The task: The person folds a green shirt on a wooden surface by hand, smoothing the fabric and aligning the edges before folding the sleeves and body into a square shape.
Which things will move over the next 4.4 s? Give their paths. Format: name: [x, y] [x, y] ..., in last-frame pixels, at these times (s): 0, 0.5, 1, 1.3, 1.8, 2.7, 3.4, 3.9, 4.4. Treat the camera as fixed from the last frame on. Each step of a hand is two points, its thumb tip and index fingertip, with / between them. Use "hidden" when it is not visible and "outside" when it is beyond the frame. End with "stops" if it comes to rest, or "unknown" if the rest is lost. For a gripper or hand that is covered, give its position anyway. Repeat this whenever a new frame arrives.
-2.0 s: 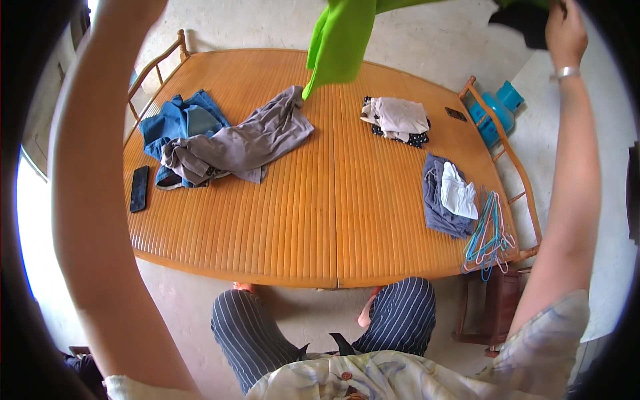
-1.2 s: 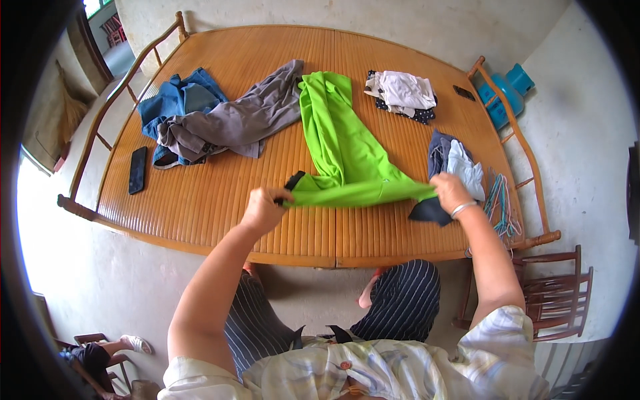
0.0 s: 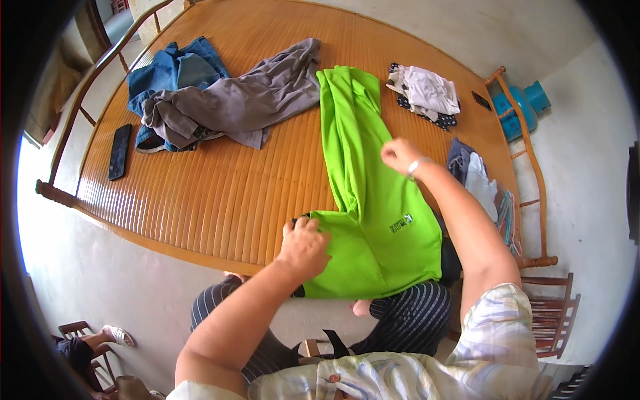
green polo shirt with black collar: [372, 195] [358, 184] [366, 179] [351, 176] [357, 173] [350, 174] [365, 171] [354, 170] [355, 174]
left hand: [326, 262]/[324, 241] [328, 284]/[326, 253] [330, 282]/[324, 254] [324, 287]/[323, 255] [323, 288]/[322, 258] [323, 287]/[322, 259] [322, 279]/[323, 258] [324, 287]/[322, 258] [322, 288]/[321, 260]
right hand: [380, 158]/[382, 158] [348, 102]/[356, 100] [382, 108]/[385, 107] [320, 84]/[328, 80] [340, 84]/[341, 81] [307, 105]/[310, 91] [390, 88]/[392, 92] [329, 84]/[330, 80] [360, 102]/[364, 100]

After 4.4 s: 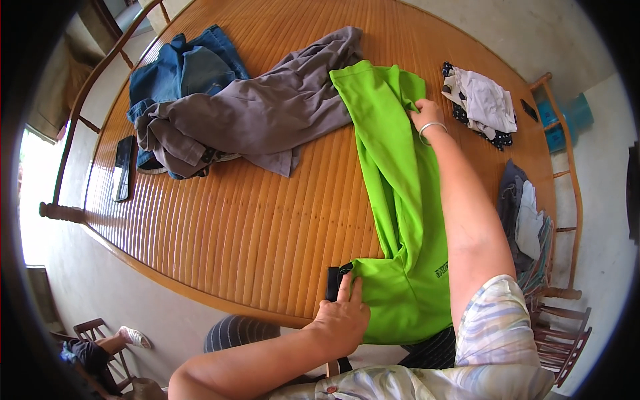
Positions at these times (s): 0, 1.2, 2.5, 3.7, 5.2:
green polo shirt with black collar: [405, 205] [420, 198] [397, 208] [440, 218] [359, 164]
left hand: [356, 335]/[357, 303] [355, 336]/[356, 306] [354, 336]/[359, 307] [360, 287]/[360, 277] [341, 308]/[355, 295]
right hand: [411, 109]/[416, 106] [472, 80]/[466, 76] [354, 82]/[360, 83] [489, 31]/[490, 33] [527, 162]/[522, 155]

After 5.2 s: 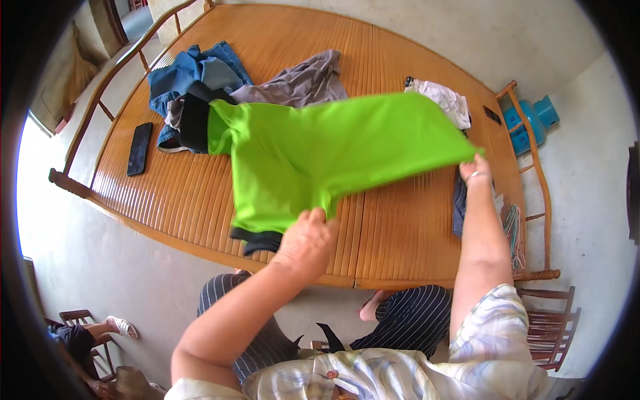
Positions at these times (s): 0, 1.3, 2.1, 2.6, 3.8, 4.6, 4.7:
green polo shirt with black collar: [330, 150] [342, 192] [343, 194] [342, 195] [345, 190] [335, 201] [337, 201]
left hand: [316, 245]/[327, 234] [354, 281]/[359, 257] [353, 288]/[357, 262] [353, 286]/[356, 262] [342, 270]/[353, 254] [301, 242]/[305, 236] [302, 243]/[306, 237]
right hand: [477, 151]/[473, 146] [436, 207]/[438, 206] [384, 217]/[384, 215] [378, 220]/[378, 218] [391, 219]/[404, 200] [450, 230]/[454, 233] [451, 235]/[456, 238]

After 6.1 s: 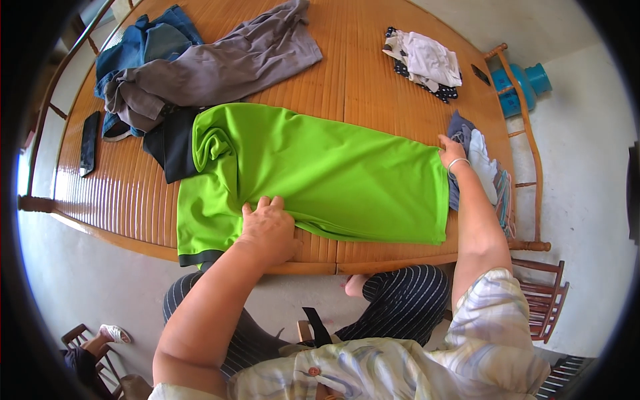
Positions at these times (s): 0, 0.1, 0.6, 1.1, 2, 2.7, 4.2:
green polo shirt with black collar: [308, 175] [306, 175] [302, 163] [297, 164] stops
left hand: [295, 243]/[280, 227] [295, 244]/[280, 228] [313, 249]/[310, 225] [289, 255]/[280, 237] [298, 250]/[297, 232] [307, 225]/[303, 214] [320, 250]/[319, 219]
right hand: [440, 149]/[440, 137] [436, 152]/[436, 140] [399, 130]/[404, 109] [346, 159]/[358, 125] [333, 220]/[342, 185] [373, 210]/[383, 179] [362, 216]/[374, 184]

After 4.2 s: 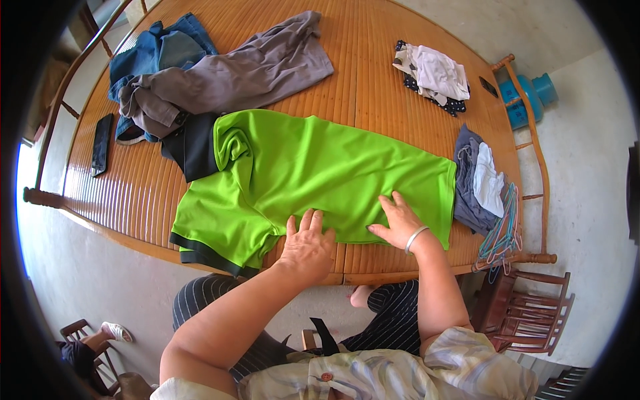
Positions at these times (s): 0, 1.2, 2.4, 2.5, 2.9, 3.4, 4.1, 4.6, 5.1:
green polo shirt with black collar: [310, 180] [310, 180] [315, 181] [314, 184] [314, 187] [313, 188] [320, 192] [310, 197] [309, 197]
left hand: [328, 260]/[328, 229] [328, 261]/[328, 229] [320, 256]/[319, 228] [317, 254]/[314, 229] [327, 257]/[318, 226] [322, 255]/[309, 222] [343, 264]/[343, 242] [304, 253]/[299, 228] [307, 271]/[292, 251]
right hand: [371, 228]/[384, 197] [372, 229]/[383, 196] [442, 221]/[443, 219] [440, 231]/[438, 228] [443, 207]/[440, 212] [461, 192]/[453, 196] [462, 193]/[473, 192] [401, 142]/[405, 128] [255, 127]/[274, 116]

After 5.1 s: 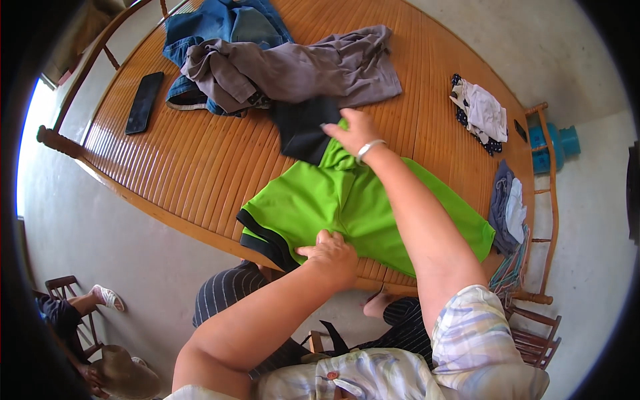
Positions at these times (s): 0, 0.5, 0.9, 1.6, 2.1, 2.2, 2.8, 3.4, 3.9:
green polo shirt with black collar: [365, 205] [372, 197] [371, 198] [373, 201] [367, 203] [366, 203] [373, 208] [411, 205] [369, 177]
left hand: [348, 275]/[335, 253] [347, 270]/[333, 252] [300, 206]/[286, 178] [291, 202]/[284, 195] [279, 216]/[277, 210] [278, 215]/[277, 209] [283, 216]/[280, 209] [328, 228]/[316, 222] [268, 204]/[267, 185]
right hand: [324, 127]/[341, 120] [390, 109]/[405, 118] [389, 113]/[393, 106] [388, 115]/[385, 105] [373, 109]/[376, 98] [370, 111]/[372, 101] [384, 122]/[387, 115] [462, 124]/[465, 116] [390, 102]/[390, 84]

